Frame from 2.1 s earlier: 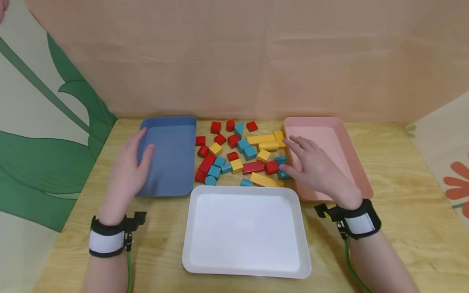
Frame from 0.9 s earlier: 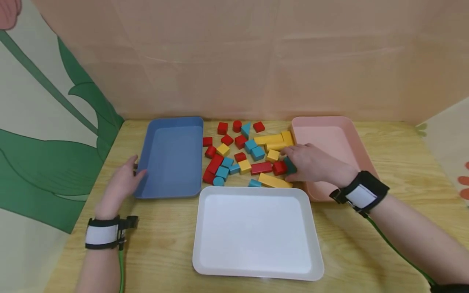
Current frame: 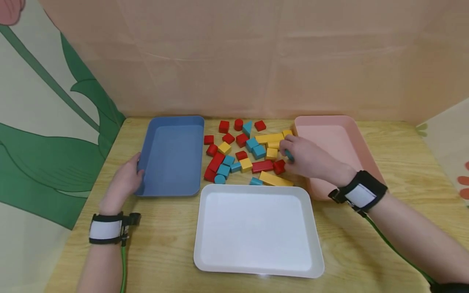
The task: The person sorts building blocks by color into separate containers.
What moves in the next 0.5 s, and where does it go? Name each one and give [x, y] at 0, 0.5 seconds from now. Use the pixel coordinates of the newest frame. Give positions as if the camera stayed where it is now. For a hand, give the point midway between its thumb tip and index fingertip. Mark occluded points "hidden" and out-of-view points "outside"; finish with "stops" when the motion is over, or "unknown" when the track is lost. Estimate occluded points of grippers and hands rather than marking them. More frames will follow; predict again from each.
small blue block: [289, 154] [262, 148]
right hand: [295, 162] [269, 155]

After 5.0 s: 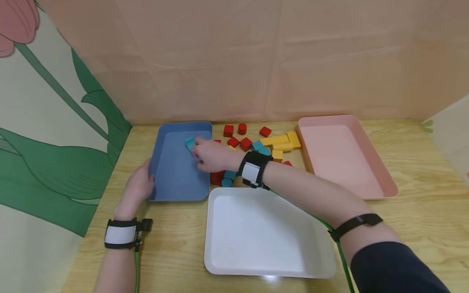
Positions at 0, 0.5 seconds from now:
right hand: [210, 163] [199, 155]

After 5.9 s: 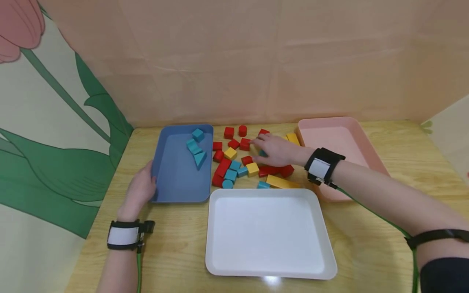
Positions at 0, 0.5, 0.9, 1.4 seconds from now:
right hand: [264, 151] [273, 158] [273, 152] [271, 157]

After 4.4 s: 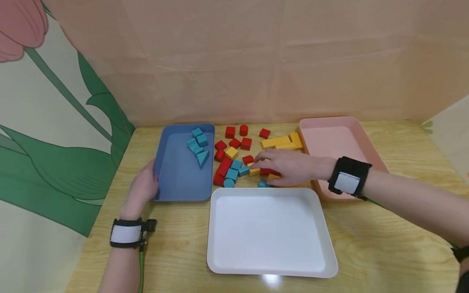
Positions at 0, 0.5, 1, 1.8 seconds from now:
small blue block: [263, 185] [262, 186] [259, 167] [254, 160]
right hand: [271, 178] [271, 189] [265, 175] [262, 167]

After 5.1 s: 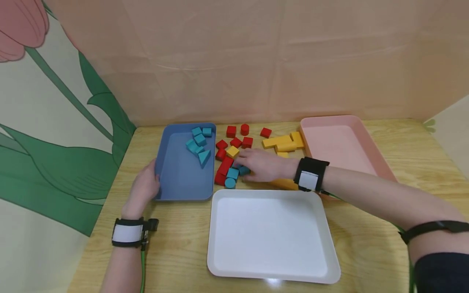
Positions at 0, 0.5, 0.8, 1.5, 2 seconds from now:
flat blue block: [244, 170] [243, 165] [247, 164] [247, 158] hidden
right hand: [251, 174] [254, 168] [256, 167] [253, 164] unknown

